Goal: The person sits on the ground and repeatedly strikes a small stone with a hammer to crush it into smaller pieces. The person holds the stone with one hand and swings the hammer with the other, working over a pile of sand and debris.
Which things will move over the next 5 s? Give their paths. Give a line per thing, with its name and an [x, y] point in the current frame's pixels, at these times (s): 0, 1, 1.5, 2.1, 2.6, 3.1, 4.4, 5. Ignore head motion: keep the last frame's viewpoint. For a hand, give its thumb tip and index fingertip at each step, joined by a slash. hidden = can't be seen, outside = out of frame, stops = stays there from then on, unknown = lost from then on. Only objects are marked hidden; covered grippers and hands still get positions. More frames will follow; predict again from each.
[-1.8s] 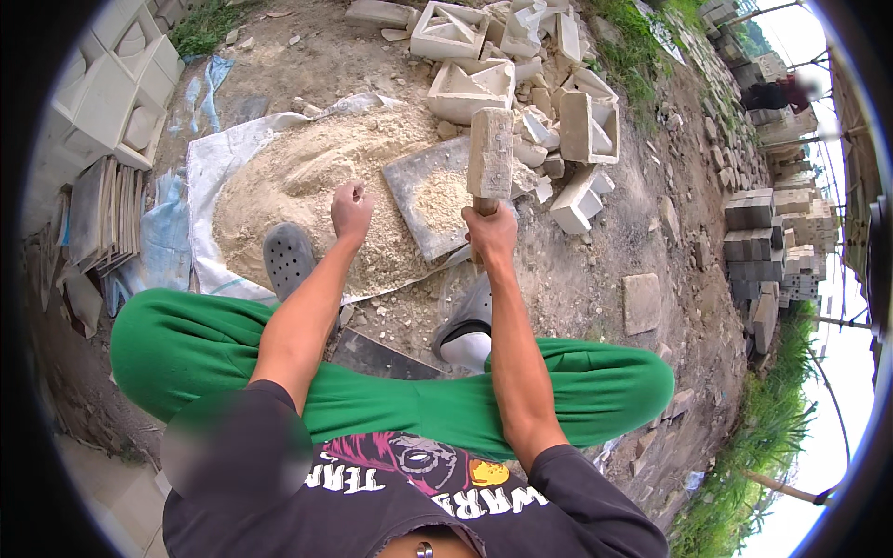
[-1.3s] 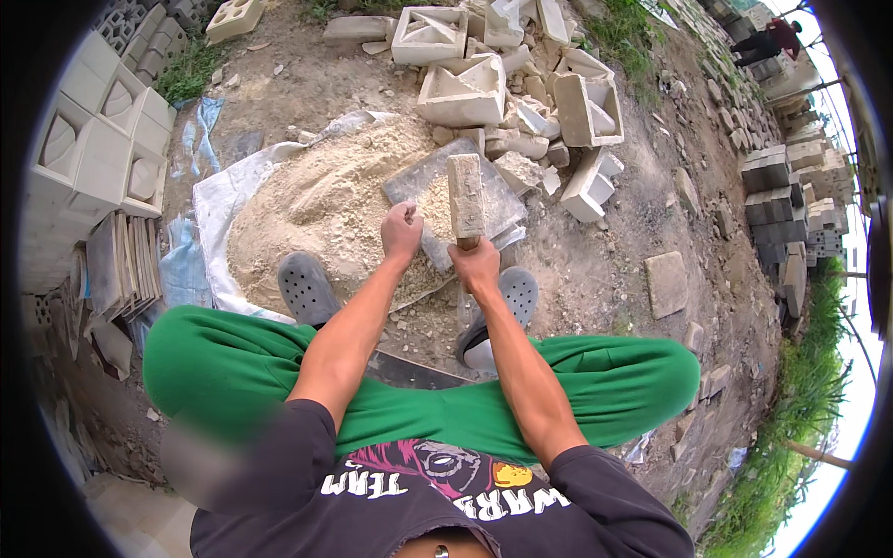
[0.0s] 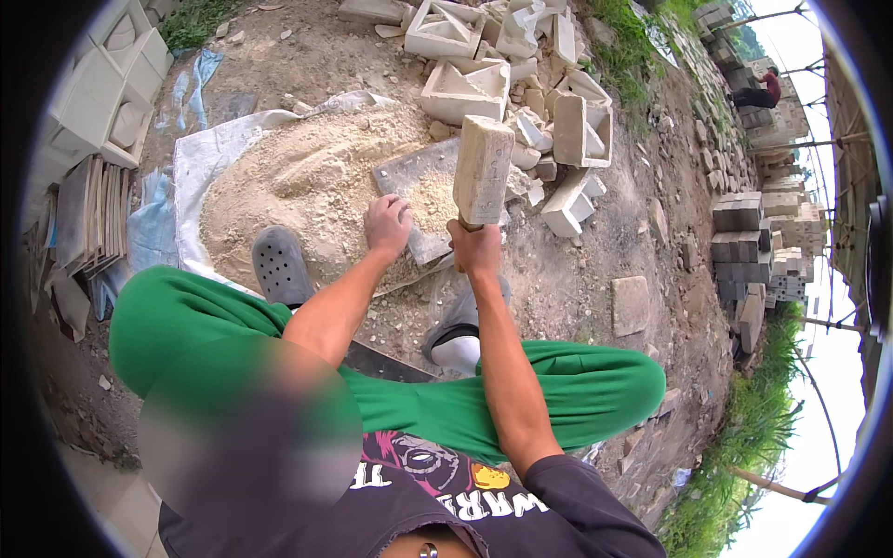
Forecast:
wooden block mallet: [481, 172] [447, 206] [502, 129] [499, 155] [443, 190] [457, 183] [424, 202] [482, 196]
left hand: [407, 212]/[405, 202] [395, 186]/[391, 164] [424, 205]/[430, 181] [430, 179]/[443, 162] [416, 212]/[418, 187] [417, 214]/[422, 193] [396, 221]/[397, 220] [411, 228]/[395, 216]
right hand: [450, 224]/[457, 229] [436, 255]/[444, 257] [471, 196]/[480, 199] [477, 217]/[482, 219] [435, 238]/[444, 242] [446, 231]/[455, 237] [425, 257]/[434, 254] [460, 238]/[467, 245]

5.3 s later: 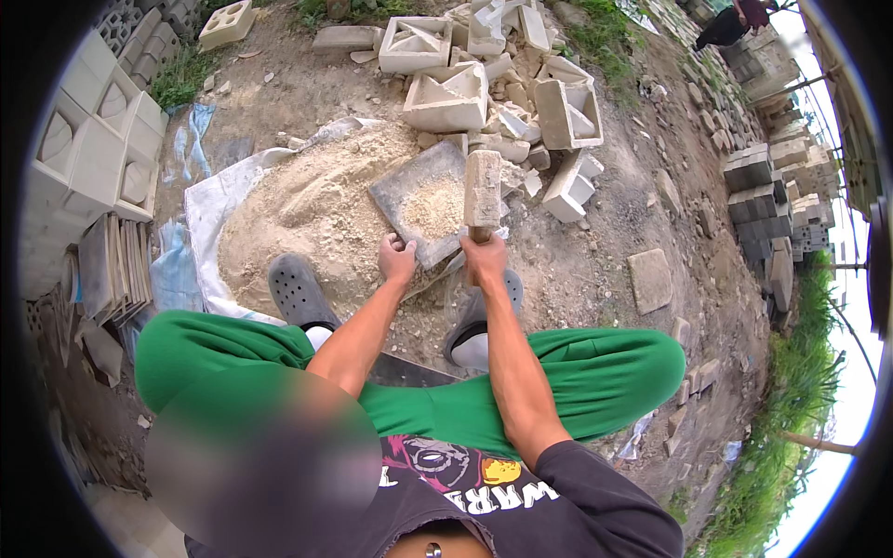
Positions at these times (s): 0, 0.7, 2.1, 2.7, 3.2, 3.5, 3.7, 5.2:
wooden block mallet: [483, 191] [457, 199] [523, 218] [468, 196] [456, 197] [438, 192] [464, 187] [443, 231]
gray square tile: [433, 204] [433, 204] [411, 197] [355, 170] [344, 160] [353, 164] [358, 176] [422, 195]
left hand: [413, 242]/[398, 235] [415, 241]/[416, 256] [410, 215]/[414, 220] [335, 185]/[341, 190] [303, 183]/[306, 187] [297, 189]/[301, 192] [321, 192]/[324, 196] [473, 167]/[458, 152]
right hand: [462, 239]/[470, 239] [450, 247]/[458, 248] [502, 274]/[510, 283] [420, 256]/[430, 236] [415, 255]/[418, 254] [421, 257]/[429, 256] [437, 247]/[441, 254] [430, 280]/[441, 283]

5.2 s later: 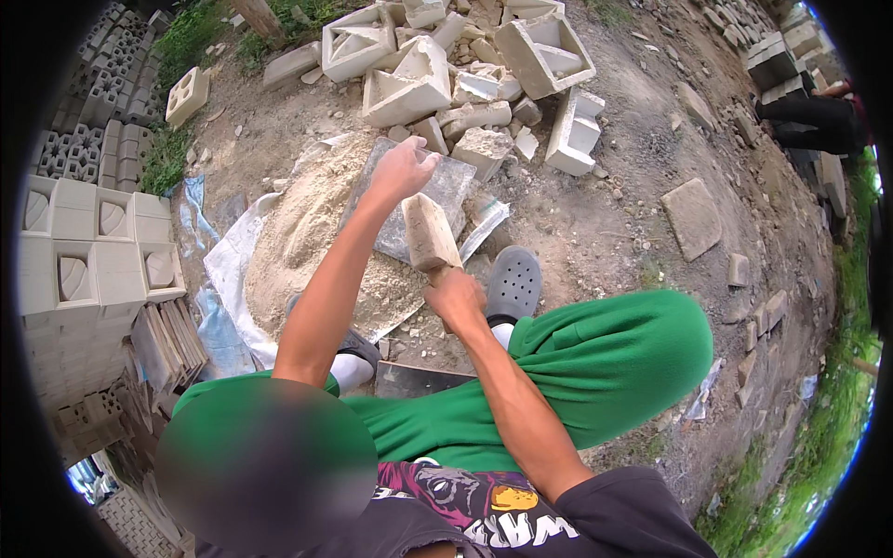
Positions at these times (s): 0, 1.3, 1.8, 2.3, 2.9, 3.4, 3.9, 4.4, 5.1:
wooden block mallet: [431, 233] [418, 222] [435, 213] [448, 218] [447, 219] [447, 218] [441, 220] [445, 223] [437, 215]
small whitish stone chunk: hidden hidden [376, 223] [391, 215] [397, 212] [386, 216] [395, 218] [405, 219] [402, 220]
left hand: [437, 157]/[420, 144] [436, 158]/[432, 119] [388, 225]/[362, 217] [394, 227]/[381, 206] [398, 227]/[385, 209] [402, 232]/[384, 222] [389, 232]/[394, 203] [400, 223]/[387, 215] [398, 227]/[392, 222]
right hand: [429, 289]/[446, 285] [411, 274]/[441, 273] [432, 265]/[459, 267] [448, 270]/[463, 270] [450, 271]/[466, 265] [451, 269]/[469, 261] [444, 271]/[463, 268] [444, 271]/[456, 274] [443, 263]/[455, 260]

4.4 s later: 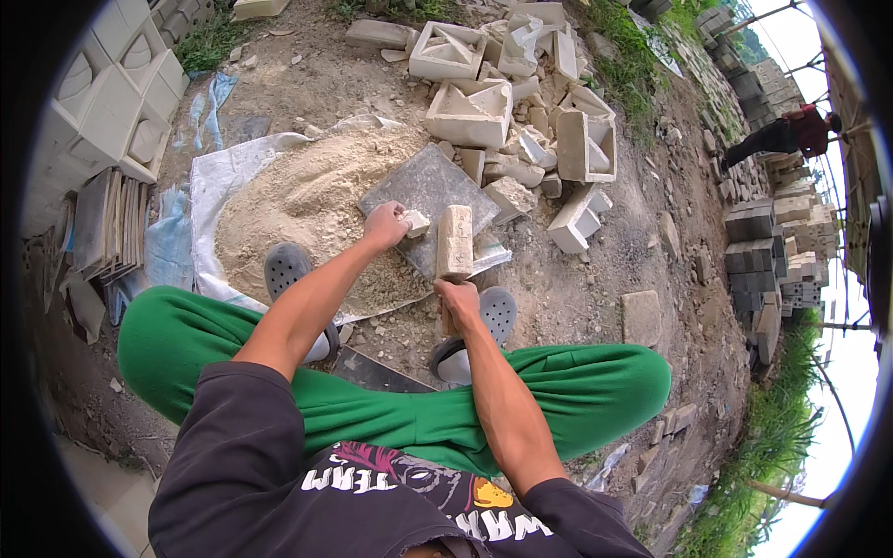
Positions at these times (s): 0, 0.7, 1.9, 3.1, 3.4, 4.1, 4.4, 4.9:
wooden block mallet: [455, 243] [448, 233] [456, 199] [460, 169] [437, 206] [435, 187] [443, 187] [451, 159]
right hand: [436, 283]/[442, 291] [435, 277]/[444, 279] [433, 240]/[440, 235] [432, 215]/[442, 210] [430, 256]/[436, 260] [425, 240]/[433, 236] [423, 233]/[436, 224] [431, 213]/[443, 206]

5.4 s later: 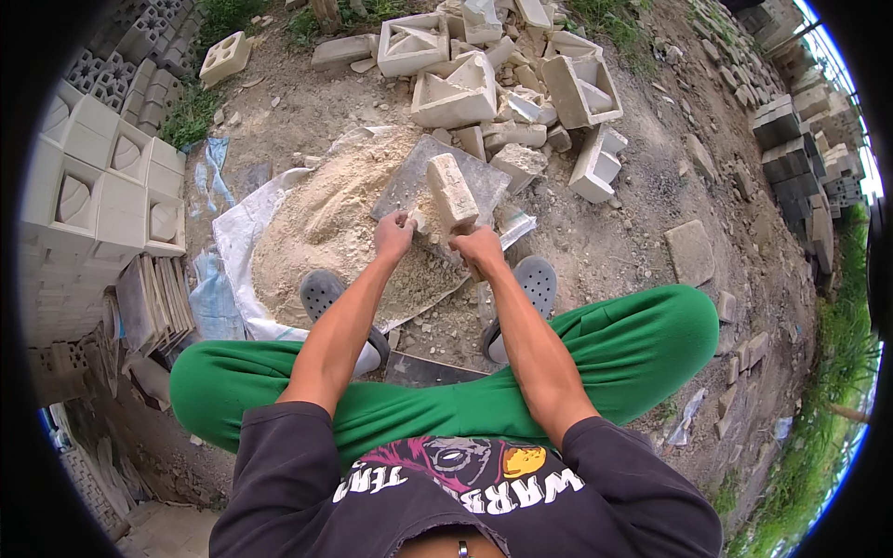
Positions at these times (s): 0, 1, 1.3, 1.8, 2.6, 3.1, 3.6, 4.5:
wooden block mallet: [452, 193] [473, 206] [471, 195] [441, 207] [486, 194] [470, 196] [442, 204] [440, 195]
small whitish stone chunk: [414, 219] [378, 232] [378, 232] [378, 232] [378, 232] [378, 232] [383, 228] [386, 229]
left hand: [414, 219]/[406, 214] [437, 228]/[435, 223] [425, 215]/[423, 204] [402, 224]/[399, 215] [466, 243]/[464, 241] [426, 204]/[425, 201] [388, 235]/[378, 219] [392, 235]/[379, 221]
right hand: [456, 241]/[464, 243] [470, 255]/[477, 257] [468, 245]/[478, 245] [450, 250]/[461, 250] [486, 248]/[495, 251] [471, 249]/[480, 251] [451, 252]/[464, 251] [449, 237]/[461, 237]

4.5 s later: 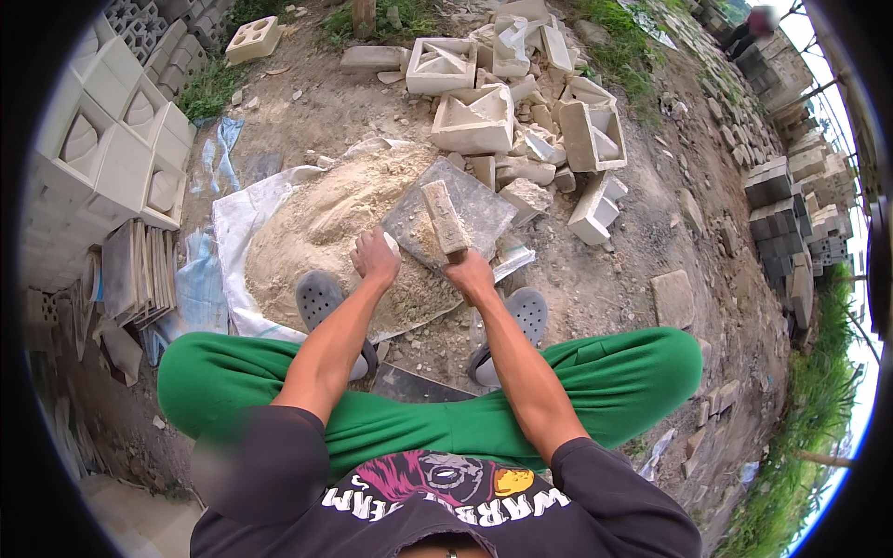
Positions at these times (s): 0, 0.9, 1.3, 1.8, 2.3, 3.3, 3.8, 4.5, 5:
wooden block mallet: [445, 218] [479, 206] [451, 224] [482, 203] [467, 199] [445, 189] [441, 197] [406, 226] [443, 201]
left hand: [393, 250]/[381, 234] [434, 227]/[433, 223] [396, 238]/[386, 221] [396, 249]/[383, 232] [394, 254]/[381, 232] stops
right hand: [449, 259]/[460, 261] [471, 258]/[480, 257] [454, 267]/[464, 265] [466, 249]/[475, 253] [457, 248]/[466, 250] [440, 246]/[449, 246] [442, 251]/[451, 254] [429, 270]/[439, 264] [440, 256]/[449, 252]

